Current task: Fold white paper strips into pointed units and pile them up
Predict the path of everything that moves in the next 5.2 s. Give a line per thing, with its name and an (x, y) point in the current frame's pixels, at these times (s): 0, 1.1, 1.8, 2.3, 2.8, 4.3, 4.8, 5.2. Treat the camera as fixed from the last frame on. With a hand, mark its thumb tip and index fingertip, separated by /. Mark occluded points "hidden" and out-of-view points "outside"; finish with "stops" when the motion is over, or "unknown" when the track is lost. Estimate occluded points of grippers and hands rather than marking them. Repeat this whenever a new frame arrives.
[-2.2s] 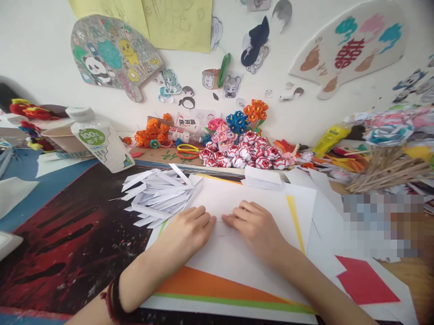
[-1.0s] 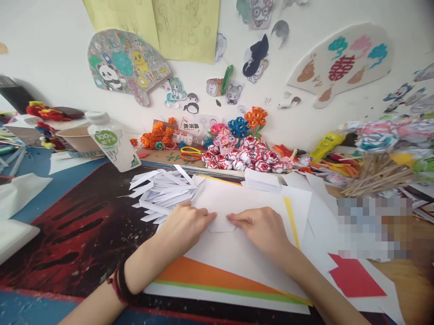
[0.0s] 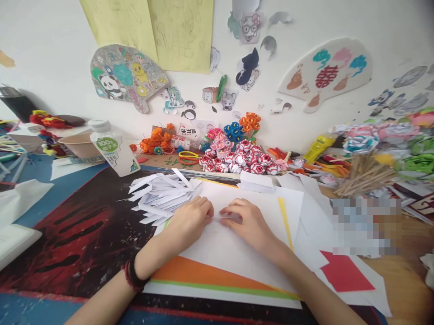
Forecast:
folded white paper strip: (220, 221) (223, 235) (230, 197) (221, 223) stops
left hand: (208, 217)/(210, 217) (215, 221)/(211, 227) (223, 214)/(217, 216) (210, 221)/(205, 224) (209, 217)/(213, 219) (209, 223)/(212, 226) (207, 220)/(204, 228) (206, 223)/(203, 231)
right hand: (223, 220)/(220, 216) (229, 230)/(230, 231) (233, 202)/(232, 203) (230, 222)/(232, 220) (233, 222)/(226, 217) (231, 219)/(223, 223) stops

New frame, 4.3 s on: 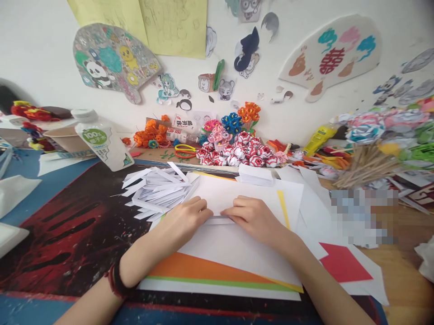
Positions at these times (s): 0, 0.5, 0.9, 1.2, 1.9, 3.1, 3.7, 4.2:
left hand: (206, 217)/(210, 220) (204, 215)/(201, 222) (203, 218)/(200, 225) (211, 218)/(211, 216) (209, 223)/(210, 222) (209, 219)/(215, 219) (207, 222)/(211, 221) (205, 217)/(205, 217)
right hand: (229, 213)/(221, 217) (229, 213)/(221, 216) (230, 213)/(221, 216) (230, 214)/(222, 217) (226, 217)/(224, 221) (226, 217)/(228, 221) (227, 217)/(229, 222) (234, 222)/(227, 220)

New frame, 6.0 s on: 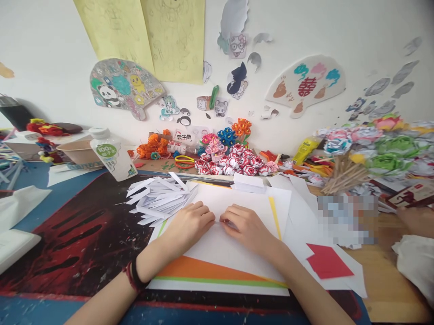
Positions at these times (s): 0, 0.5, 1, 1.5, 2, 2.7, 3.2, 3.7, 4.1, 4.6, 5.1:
folded white paper strip: (218, 222) (218, 225) (217, 224) (215, 220) (168, 180) hidden hidden hidden hidden hidden hidden
white paper strip: (248, 181) (248, 181) (248, 181) (248, 181) (248, 181) (242, 181) (239, 170) (217, 183) (215, 191) (215, 199) (216, 201)
left hand: (214, 221)/(209, 225) (215, 223)/(215, 228) (211, 221)/(207, 226) (204, 213)/(201, 219) (159, 179)/(159, 183) (153, 177)/(156, 177) (203, 187)/(207, 182) (204, 186)/(203, 174) (215, 193)/(216, 184) (218, 194)/(221, 196) (220, 194)/(222, 202)
right hand: (222, 222)/(222, 225) (223, 226)/(222, 231) (225, 226)/(225, 230) (227, 222)/(228, 226) (246, 192)/(245, 197) (250, 181)/(246, 182) (247, 170)/(246, 172) (220, 187)/(222, 190) (213, 200)/(214, 197) (220, 191)/(221, 190) (221, 193)/(222, 195)

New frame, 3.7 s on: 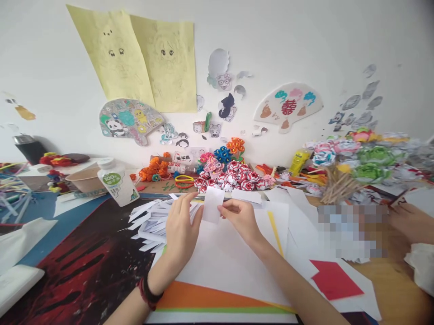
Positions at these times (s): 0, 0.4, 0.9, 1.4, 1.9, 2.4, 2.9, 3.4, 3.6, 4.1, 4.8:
white paper strip: (214, 204) (212, 212) (213, 220) (214, 222) (213, 225) (212, 239) (215, 241) (219, 235) (219, 235) (221, 227) (229, 214)
left hand: (202, 207)/(200, 196) (212, 213)/(213, 204) (215, 215)/(218, 216) (217, 215)/(219, 222) (217, 216)/(218, 224) (212, 214)/(211, 221) (216, 217)/(213, 231) (217, 218)/(214, 232) (218, 219)/(213, 233) (220, 223)/(215, 235) (223, 224)/(218, 237)
right hand: (217, 208)/(220, 210) (210, 221)/(212, 218) (216, 212)/(218, 210) (217, 213)/(219, 215) (218, 212)/(219, 218) (215, 221)/(216, 226) (218, 219)/(220, 224) (220, 214)/(220, 218) (220, 213)/(222, 216) (224, 207)/(227, 211) (236, 196)/(236, 200)

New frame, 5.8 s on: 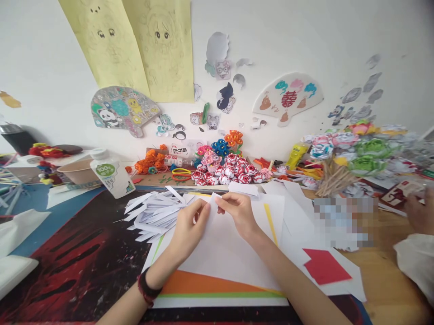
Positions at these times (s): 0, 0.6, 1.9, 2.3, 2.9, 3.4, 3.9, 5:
white paper strip: (213, 205) (214, 211) (219, 204) (215, 209) (211, 221) (214, 214) (213, 215) (214, 217)
left hand: (210, 205)/(210, 217) (208, 213)/(207, 224) (220, 218)/(219, 212) (208, 209)/(210, 212) (200, 207)/(202, 206) (206, 201)/(205, 203) (207, 203)/(205, 204) (206, 202)/(206, 207)
right hand: (217, 199)/(218, 204) (215, 201)/(214, 204) (218, 202)/(216, 197) (216, 202)/(212, 202) (206, 211)/(215, 217) (211, 207)/(209, 207) (211, 209)/(208, 211) (211, 209)/(228, 218)

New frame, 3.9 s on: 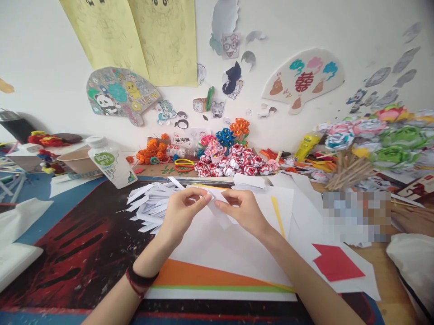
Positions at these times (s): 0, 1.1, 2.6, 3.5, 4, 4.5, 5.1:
white paper strip: (219, 208) (220, 211) (223, 214) (223, 214) (225, 222) stops
left hand: (212, 195)/(210, 197) (211, 194)/(211, 200) (215, 199)/(211, 204) (211, 196)/(210, 205) (212, 199)/(212, 209) (211, 199)/(210, 208) (213, 202)/(209, 212)
right hand: (216, 202)/(213, 203) (217, 202)/(235, 212) (217, 204)/(237, 212) (217, 204)/(230, 213) (216, 207)/(230, 215) (216, 207)/(227, 215) (216, 208)/(231, 214)

